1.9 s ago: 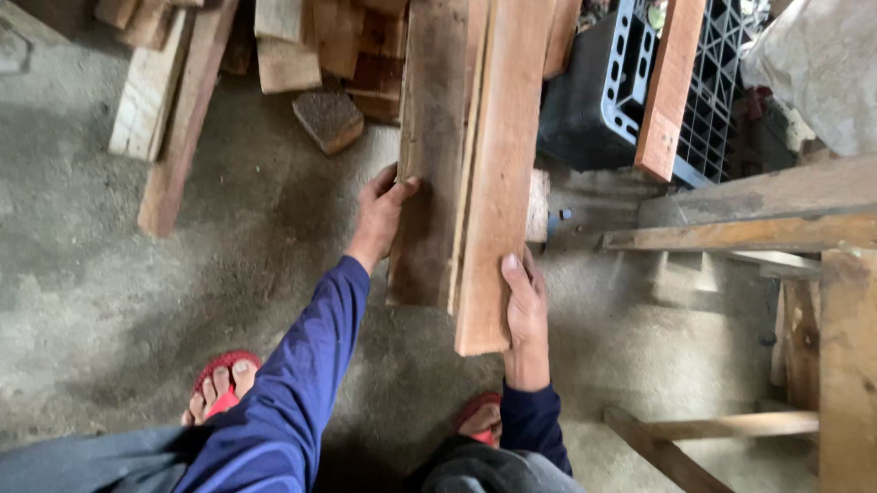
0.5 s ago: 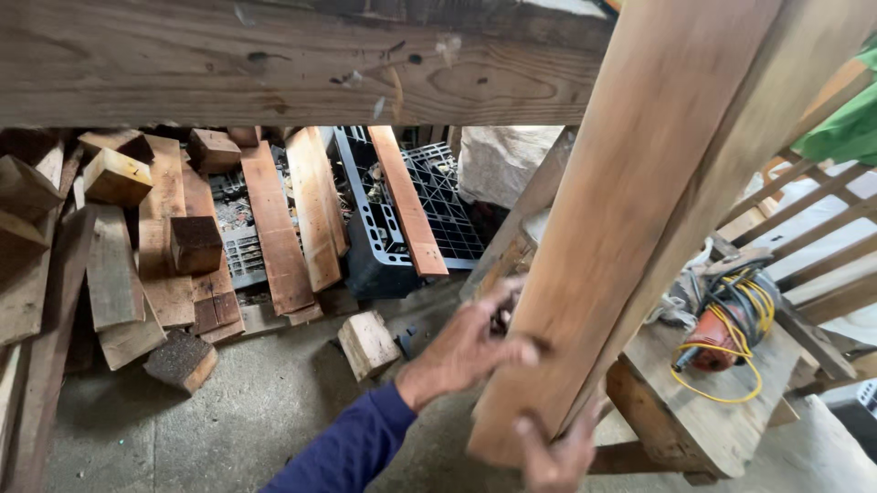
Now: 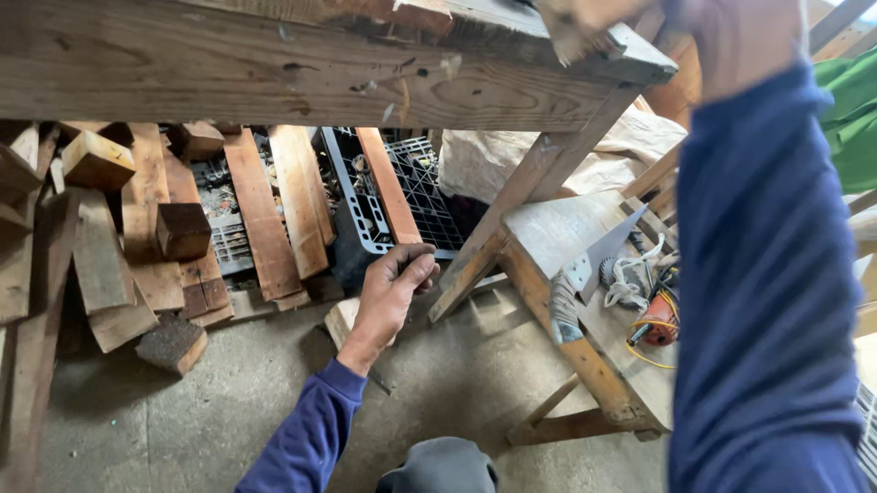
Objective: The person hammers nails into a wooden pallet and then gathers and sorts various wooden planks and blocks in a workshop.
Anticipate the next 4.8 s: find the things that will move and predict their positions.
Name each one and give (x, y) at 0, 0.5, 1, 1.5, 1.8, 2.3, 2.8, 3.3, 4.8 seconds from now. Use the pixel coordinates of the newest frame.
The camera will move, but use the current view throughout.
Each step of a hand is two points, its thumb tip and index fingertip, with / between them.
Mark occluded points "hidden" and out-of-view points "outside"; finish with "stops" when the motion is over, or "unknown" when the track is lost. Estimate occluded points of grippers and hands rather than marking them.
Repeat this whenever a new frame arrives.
pair of greyish weathered planks: (107, 267) (107, 267) (107, 267) (82, 250) (141, 251) (197, 323) (168, 345) (135, 327) (79, 370)
long reddish-brown plank: (38, 336) (38, 336) (38, 336) (38, 336) (38, 336) (38, 336) outside (116, 338) (80, 368)
speckled tan plank: (11, 267) (11, 267) (11, 267) (11, 267) (11, 267) (11, 267) (11, 267) (11, 267) outside
left hand: (426, 259)/(432, 253) (336, 255)/(353, 259) (180, 316)/(147, 328) (92, 272)/(108, 293) (182, 290)/(203, 287) (162, 441)/(140, 414) outside (217, 457)/(173, 467) (42, 456)/outside

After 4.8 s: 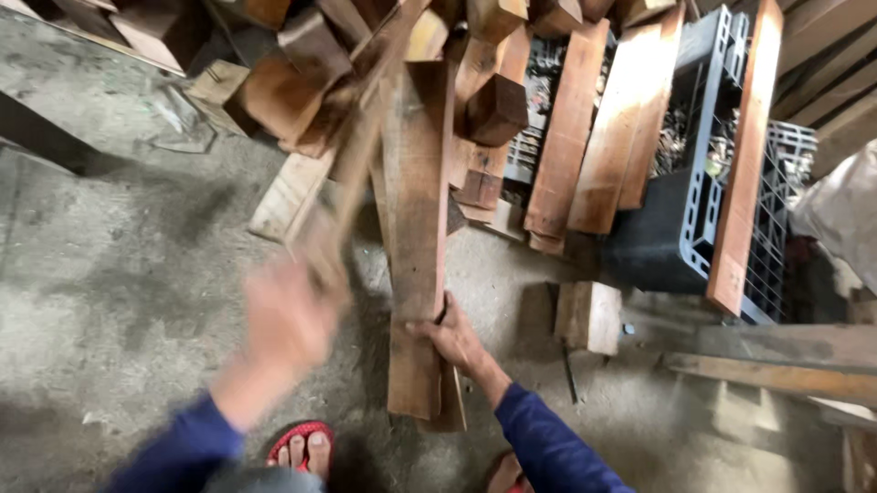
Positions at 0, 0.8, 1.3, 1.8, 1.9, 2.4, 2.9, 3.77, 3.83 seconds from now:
pair of greyish weathered planks: (382, 205) (386, 183) (427, 139) hidden hidden hidden (471, 199) hidden hidden
long reddish-brown plank: (418, 233) (394, 438) (440, 435) (432, 264) (425, 275) (429, 247) (448, 230) hidden hidden
speckled tan plank: (363, 137) (433, 225) (465, 230) (423, 236) (414, 240) (424, 193) (450, 182) (456, 155) (456, 146)
pale cream plank: (292, 192) (313, 166) (336, 234) (386, 262) (386, 269) (399, 267) (414, 268) (426, 178) (417, 163)
dark-stained brown plank: (315, 144) (315, 144) (315, 144) (315, 144) (315, 144) (315, 144) (361, 232) (409, 279) (393, 267)
left hand: (343, 278)/(329, 233) (323, 220)/(297, 175) (338, 318)/(344, 292) (420, 425)/(400, 351) (405, 407)/(394, 351) (322, 269)/(304, 243) (354, 364)/(346, 334) (424, 376)/(421, 323) (430, 406)/(426, 344)
right hand: (413, 328)/(429, 296) (418, 341)/(442, 303) (445, 348)/(483, 294) (423, 364)/(467, 316) (414, 370)/(462, 319) (427, 373)/(465, 314) (427, 369)/(468, 314) (443, 434)/(475, 343) (447, 459)/(479, 352)

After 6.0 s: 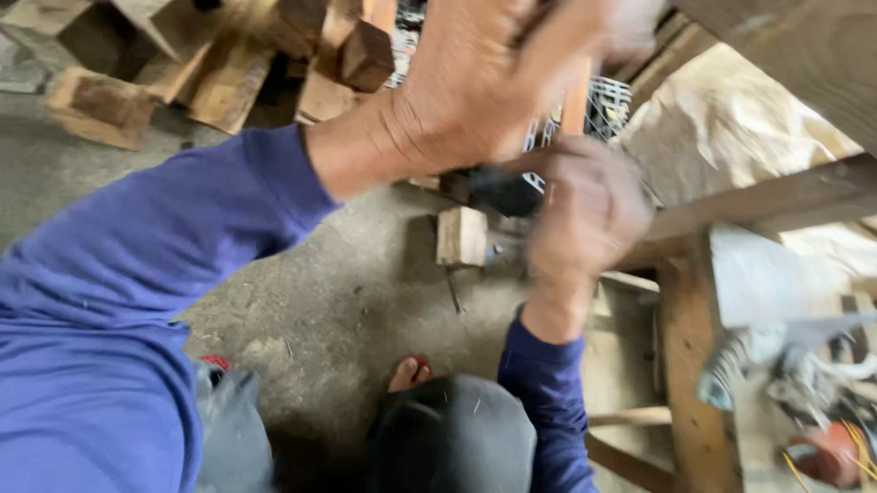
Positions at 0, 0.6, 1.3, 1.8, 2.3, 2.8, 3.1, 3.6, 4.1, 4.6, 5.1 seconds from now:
yellow plank: (230, 82) (230, 82) outside (119, 10) (247, 74) (323, 133) (311, 131) (275, 125) (189, 140) (182, 107) (194, 91)
pair of weathered brown planks: (175, 71) (175, 71) (175, 71) (175, 71) (175, 71) (215, 37) (200, 38) (233, 158) (198, 194) (186, 186) (202, 150)
pair of orange-brown planks: (329, 89) (329, 89) (329, 89) (329, 89) (329, 89) (329, 89) (329, 89) (329, 89) (329, 89) (329, 89) (313, 12)
right hand: (560, 169)/(554, 145) (307, 252)/(303, 253) (311, 277)/(309, 280) (321, 168)/(297, 187) (335, 151)/(339, 143) (381, 231)/(381, 224) (356, 238)/(353, 228) (338, 241)/(337, 225) (304, 192)/(308, 187) (349, 137)/(328, 92) (368, 135)/(353, 84)

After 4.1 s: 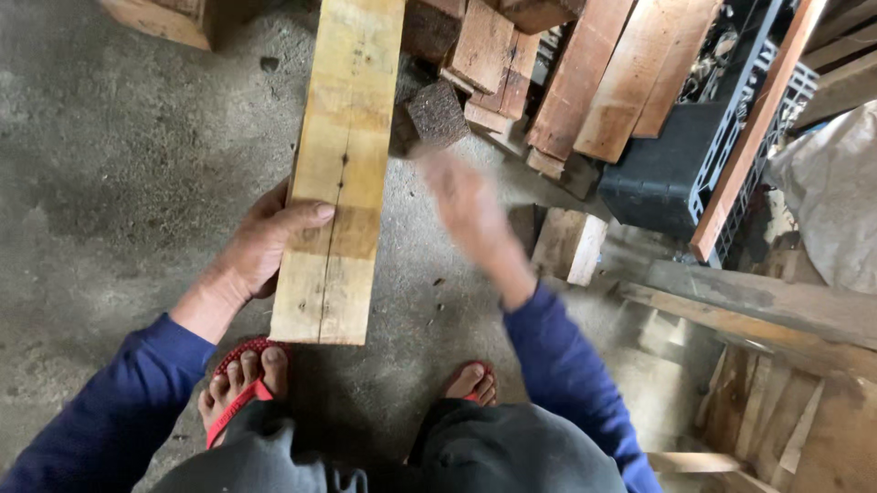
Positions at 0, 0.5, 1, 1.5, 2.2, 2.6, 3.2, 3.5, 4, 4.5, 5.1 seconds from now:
yellow plank: (343, 151) (354, 129) (364, 90) (376, 75) (377, 76) (382, 90) hidden hidden hidden hidden hidden
pair of weathered brown planks: (295, 157) (289, 152) (315, 84) (334, 66) (337, 69) (342, 102) hidden hidden hidden hidden hidden
pair of orange-brown planks: (491, 52) (491, 52) outside outside outside outside (366, 114) (373, 107) (379, 102) (354, 42) (352, 39)
light tan rough-sawn plank: hidden hidden outside outside outside outside outside outside (539, 15) (398, 117) (399, 121)
left hand: (324, 209)/(335, 180) (325, 228)/(331, 186) (343, 205)/(340, 170) (357, 196)/(353, 160) (362, 197)/(353, 163) (369, 201)/(365, 163) (359, 205)/(363, 169) (369, 201)/(371, 167) (378, 211)/(376, 175) (370, 223)/(358, 160) (371, 220)/(354, 165)
right hand: (426, 171)/(427, 159) (484, 84)/(477, 8) (513, 89)/(522, 9) (462, 62)/(498, 20) (488, 61)/(546, 21) (619, 97)/(581, 77) (444, 221)/(435, 199) (459, 52)/(478, 33) (492, 158)/(518, 108) (380, 284)/(401, 227) (532, 67)/(526, 73)

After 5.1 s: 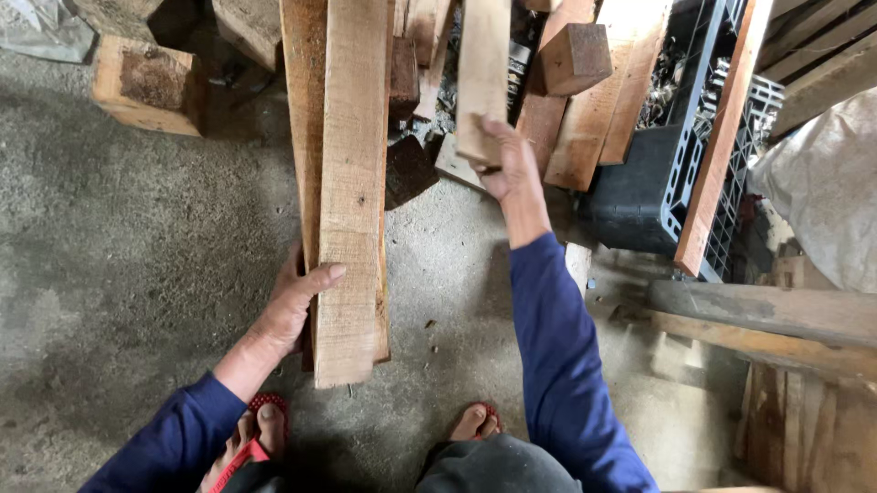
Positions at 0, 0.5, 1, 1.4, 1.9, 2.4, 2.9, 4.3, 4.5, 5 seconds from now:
pair of orange-brown planks: (304, 123) (302, 157) (327, 225) (380, 161) outside hidden hidden hidden hidden hidden
light tan rough-sawn plank: (352, 185) (332, 347) (381, 37) (320, 101) outside hidden hidden hidden hidden hidden
smooth pale plank: (484, 75) (338, 223) (348, 214) (289, 287) hidden hidden hidden hidden hidden hidden
pale split planks: (428, 34) (428, 34) (428, 34) (428, 34) (428, 34) (428, 34) (428, 34) (428, 34) (428, 34) (425, 63)
reddish-brown wooden block: (403, 75) (403, 75) (403, 75) (403, 75) (403, 75) (403, 75) (403, 75) (403, 75) (396, 90) (323, 137)
left hand: (340, 276)/(327, 227) (321, 270)/(327, 235) (350, 287)/(347, 247) (366, 323)/(381, 307) (413, 421)/(431, 329) unknown
right hand: (484, 120)/(483, 125) (400, 335)/(398, 311) (388, 251)/(390, 226) (398, 384)/(419, 272) outside unknown

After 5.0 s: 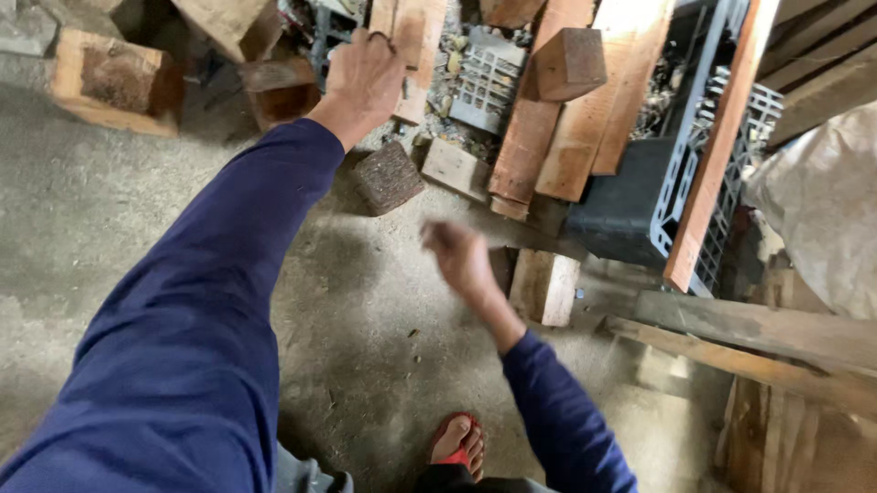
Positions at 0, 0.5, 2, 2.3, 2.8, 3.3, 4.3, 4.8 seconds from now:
pale split planks: (411, 48) outside (458, 222) (507, 219) (487, 223) (515, 239) (537, 200) (586, 186)
reddish planks: (532, 123) (532, 123) (532, 123) (532, 133) (550, 147) (495, 212) (518, 162) (560, 143)
pair of light orange planks: (607, 99) (607, 99) (607, 99) (607, 99) (607, 99) (607, 99) (578, 85) (595, 68)
left hand: (380, 79)/(375, 67) (330, 107)/(326, 94) (428, 212)/(419, 213) (478, 239)/(421, 206) (450, 234)/(432, 215) (442, 228)/(426, 206) (443, 214)/(442, 216) (483, 221)/(479, 207)
right hand: (435, 231)/(427, 224) (414, 51)/(430, 71) (520, 200)/(521, 199) (502, 177)/(528, 179) (515, 220)/(528, 199) (464, 320)/(463, 282) (562, 131)/(582, 133) (554, 154)/(548, 155)

